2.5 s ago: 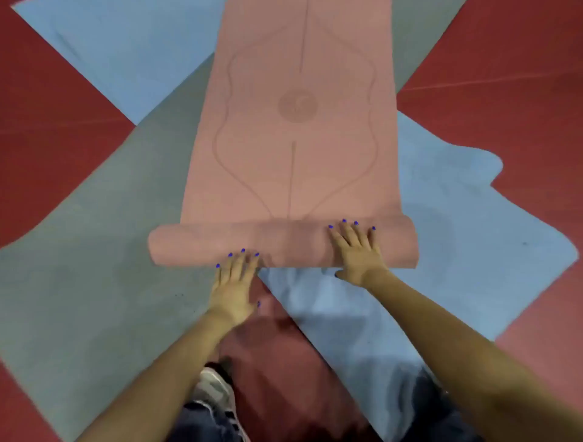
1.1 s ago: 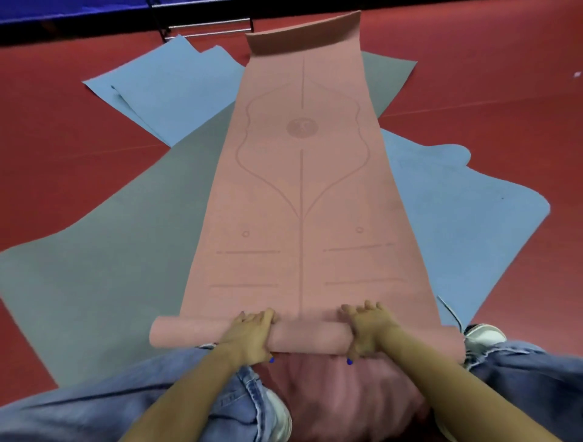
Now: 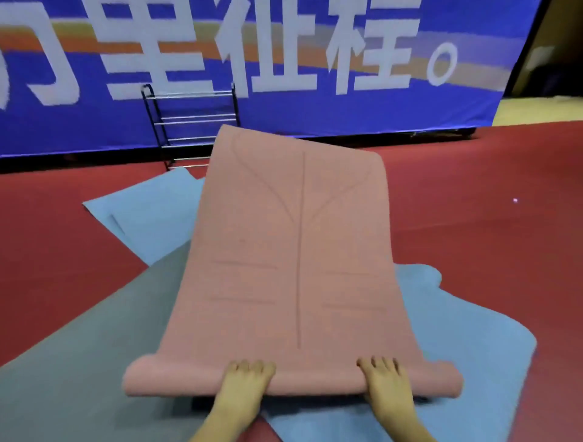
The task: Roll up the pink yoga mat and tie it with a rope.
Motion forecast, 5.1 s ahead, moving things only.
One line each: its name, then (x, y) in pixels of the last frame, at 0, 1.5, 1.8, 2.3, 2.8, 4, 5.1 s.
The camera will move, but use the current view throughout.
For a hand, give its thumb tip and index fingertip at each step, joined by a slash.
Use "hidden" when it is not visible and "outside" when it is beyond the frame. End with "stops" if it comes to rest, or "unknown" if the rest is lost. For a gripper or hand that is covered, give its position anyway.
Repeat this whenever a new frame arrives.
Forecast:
pink yoga mat: (299, 264) (292, 306) (293, 314) (294, 322) (294, 327) (295, 338) (292, 338)
left hand: (247, 436)/(266, 374) outside outside outside outside outside outside
right hand: (367, 420)/(359, 379) outside outside outside outside outside outside

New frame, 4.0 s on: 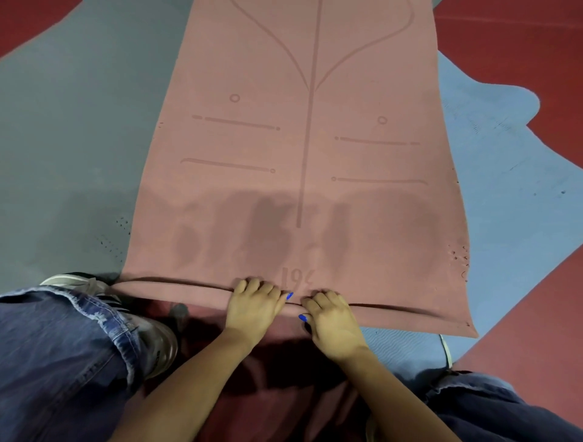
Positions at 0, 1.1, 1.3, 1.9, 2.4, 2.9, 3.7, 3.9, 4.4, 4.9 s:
left hand: (285, 289)/(268, 300) (268, 284)/(257, 280) (255, 281)/(239, 286) (249, 274)/(240, 282) (246, 269)/(244, 243) (250, 276)/(237, 277) (237, 262)/(231, 267) (239, 261)/(234, 266) (233, 260)/(220, 269) (201, 270)/(190, 287)
right hand: (304, 322)/(305, 311) (328, 309)/(326, 314) (330, 305)/(330, 311) (325, 299)/(335, 293) (334, 299)/(340, 289) (348, 297)/(367, 302) (353, 282)/(369, 286) (352, 283)/(368, 284) (351, 275)/(366, 275) (357, 307)/(361, 307)

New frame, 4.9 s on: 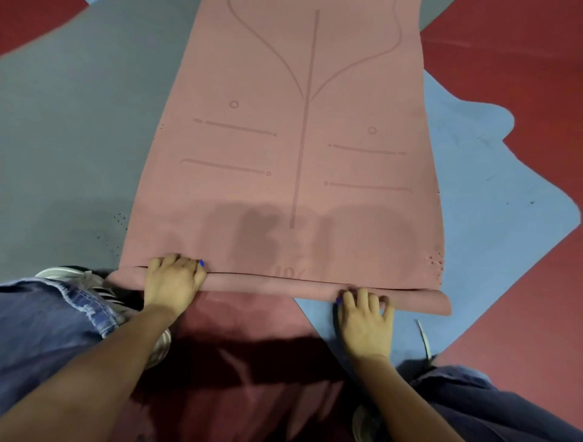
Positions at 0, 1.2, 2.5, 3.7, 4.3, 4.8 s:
pink yoga mat: (301, 155) (297, 173) (303, 135) (304, 122) (304, 120) (306, 118)
left hand: (197, 266)/(185, 283) (225, 276)/(221, 249) (240, 254)/(229, 228) (236, 220)/(226, 209) (254, 231)/(240, 195) (243, 217)/(240, 183)
right hand: (347, 303)/(350, 304) (346, 289)/(355, 268) (360, 230)/(362, 214) (343, 228)/(357, 223) (348, 207)/(353, 209) (323, 226)/(336, 187)

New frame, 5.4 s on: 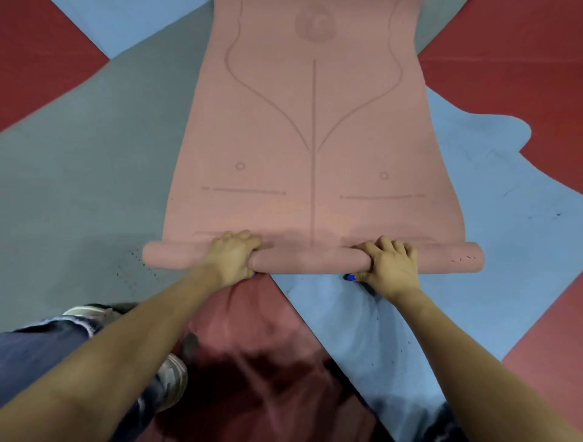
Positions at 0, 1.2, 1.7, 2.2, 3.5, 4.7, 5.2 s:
pink yoga mat: (313, 146) (311, 177) (312, 177) (313, 170) (312, 157) (312, 129) (315, 134)
left hand: (252, 271)/(259, 245) (249, 349)/(252, 316) (254, 326)/(246, 312) (274, 313)/(249, 279) (278, 280)/(275, 231) (256, 236)/(283, 196) (255, 259)/(282, 231)
right hand: (345, 272)/(355, 245) (329, 337)/(360, 299) (339, 330)/(368, 269) (333, 289)/(360, 257) (323, 255)/(341, 217) (318, 244)/(332, 196) (320, 279)/(333, 242)

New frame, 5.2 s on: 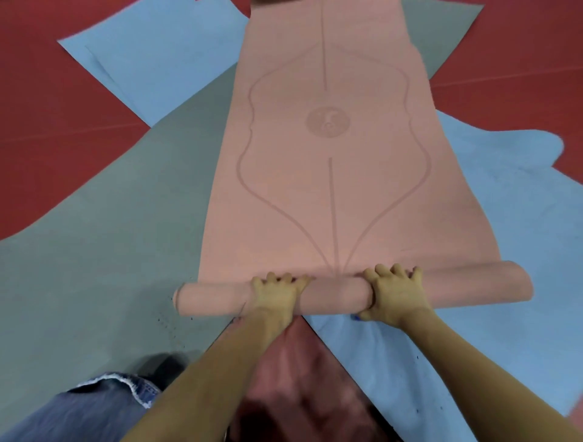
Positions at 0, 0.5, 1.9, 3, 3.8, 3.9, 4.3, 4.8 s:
pink yoga mat: (332, 173) (333, 220) (328, 209) (326, 198) (327, 178) (327, 177) (326, 174) (326, 169)
left hand: (285, 298)/(309, 268) (280, 377)/(307, 337) (305, 371)/(315, 311) (313, 318)/(309, 262) (294, 297)/(304, 246) (292, 295)/(305, 244) (292, 279)/(307, 226) (286, 258)/(305, 218)
right hand: (352, 316)/(362, 276) (367, 438)/(374, 380) (338, 368)/(361, 304) (341, 279)/(349, 263) (366, 285)/(357, 241) (367, 283)/(356, 240) (365, 273)/(353, 206) (357, 258)/(348, 220)

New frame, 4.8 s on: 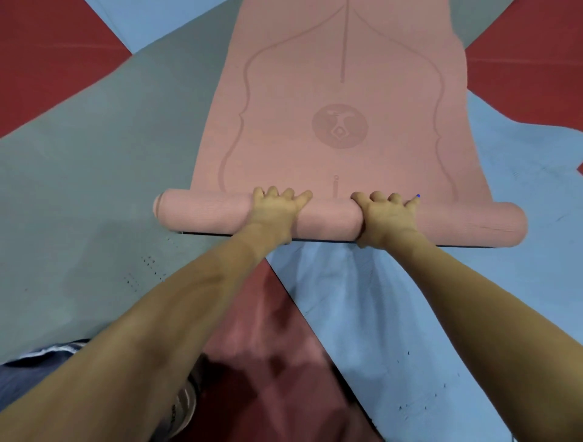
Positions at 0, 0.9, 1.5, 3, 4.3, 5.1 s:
pink yoga mat: (339, 137) (333, 248) (335, 254) (333, 219) (334, 164) (332, 146)
left hand: (279, 232)/(306, 191) (274, 418)/(296, 352) (276, 420)/(299, 358) (278, 400)/(231, 311) (289, 312)/(261, 234) (289, 271)/(276, 234)
right hand: (358, 242)/(354, 199) (369, 424)/(355, 356) (371, 433)/(356, 363) (356, 434)/(384, 342) (346, 260)/(349, 242) (336, 286)/(343, 223)

